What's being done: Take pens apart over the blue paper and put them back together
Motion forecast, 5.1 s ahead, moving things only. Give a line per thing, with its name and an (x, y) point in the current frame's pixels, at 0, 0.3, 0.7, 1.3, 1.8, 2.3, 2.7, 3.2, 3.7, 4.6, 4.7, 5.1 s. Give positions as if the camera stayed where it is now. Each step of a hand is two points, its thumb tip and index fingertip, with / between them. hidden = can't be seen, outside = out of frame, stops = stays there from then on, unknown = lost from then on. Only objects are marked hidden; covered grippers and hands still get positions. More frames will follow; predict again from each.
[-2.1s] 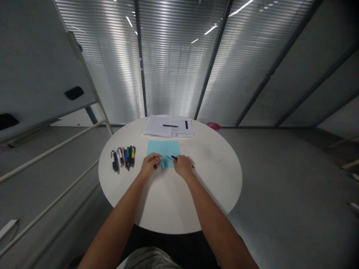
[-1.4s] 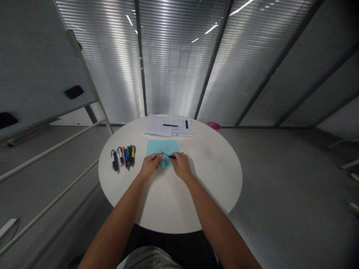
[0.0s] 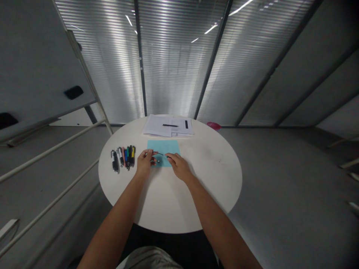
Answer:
green and black pen: (173, 161) (173, 161) (174, 161) (174, 161) (174, 161) (174, 161) (178, 156) (181, 153) (177, 161) (174, 160) stops
left hand: (153, 150)/(153, 152) (153, 150)/(153, 152) (152, 150)/(152, 151) (152, 150)/(152, 152) (152, 150)/(151, 152) (155, 151)/(155, 153) (164, 159)/(164, 157) (163, 160)/(164, 159) (162, 161)/(164, 159) (163, 161)/(165, 159) (164, 160)/(165, 160) (166, 162)/(166, 161)
right hand: (170, 159)/(166, 155) (169, 159)/(165, 156) (170, 159)/(166, 155) (170, 159)/(166, 155) (169, 159)/(166, 156) (169, 160)/(166, 156) (174, 155)/(172, 152) (178, 151)/(177, 152) (170, 161)/(171, 159) (168, 160)/(168, 159) stops

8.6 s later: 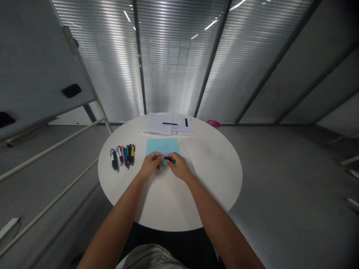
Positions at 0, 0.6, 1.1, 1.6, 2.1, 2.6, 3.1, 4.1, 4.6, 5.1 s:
left hand: (164, 157)/(163, 157) (164, 157)/(162, 157) (161, 156)/(161, 154) (158, 157)/(159, 155) (168, 164)/(168, 155) (159, 161)/(160, 156) (160, 156)/(160, 156) (159, 152)/(157, 150) (161, 153)/(159, 152) (162, 155)/(161, 153)
right hand: (167, 160)/(166, 158) (167, 160)/(165, 158) (170, 159)/(170, 154) (168, 160)/(167, 159) (175, 156)/(175, 156) (174, 157)/(174, 158) (172, 157)/(172, 158) (172, 154)/(169, 149) (169, 158)/(164, 153) (169, 160)/(163, 155)

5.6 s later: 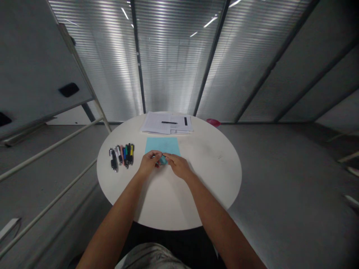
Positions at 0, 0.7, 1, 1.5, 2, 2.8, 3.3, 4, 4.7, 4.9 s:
right hand: (168, 159)/(162, 154) (167, 159)/(162, 155) (166, 160)/(165, 157) (166, 159)/(165, 160) (166, 160)/(165, 159) (168, 160)/(166, 158) (166, 160)/(169, 160) (166, 163)/(169, 162) (167, 161)/(166, 160) (167, 160)/(164, 158)

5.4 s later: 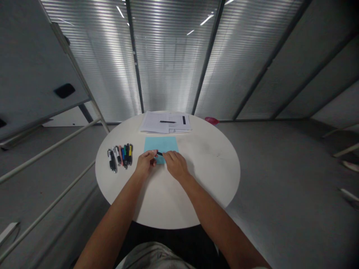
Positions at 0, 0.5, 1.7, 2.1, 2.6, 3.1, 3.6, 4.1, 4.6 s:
green and black pen: (164, 155) (167, 157) (166, 157) (165, 157) (165, 158) (164, 156) (164, 158) (162, 157) (169, 149)
right hand: (165, 158)/(162, 156) (166, 159)/(163, 158) (164, 159)/(166, 158) (163, 159)/(164, 157) (164, 159)/(164, 159) (165, 157)/(164, 158) (164, 159)/(163, 161) (163, 159)/(163, 159) (183, 144)/(174, 148)

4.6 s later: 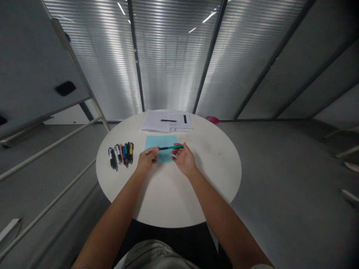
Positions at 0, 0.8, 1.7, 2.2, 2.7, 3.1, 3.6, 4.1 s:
green and black pen: (171, 148) (186, 151) (188, 153) (184, 146) (177, 149) (179, 147) (183, 148) (183, 154)
small silver pen tip: (158, 149) (173, 155) (177, 162) (171, 143) (171, 157) (175, 157) (176, 159) (182, 170)
left hand: (159, 150)/(159, 149) (160, 161)/(164, 159) stops
right hand: (185, 143)/(176, 146) (201, 142)/(194, 150) (191, 141)/(190, 146) (179, 145)/(180, 145) (173, 150)/(173, 150) (175, 149)/(175, 148) (179, 147)/(178, 149) (181, 148)/(181, 141)

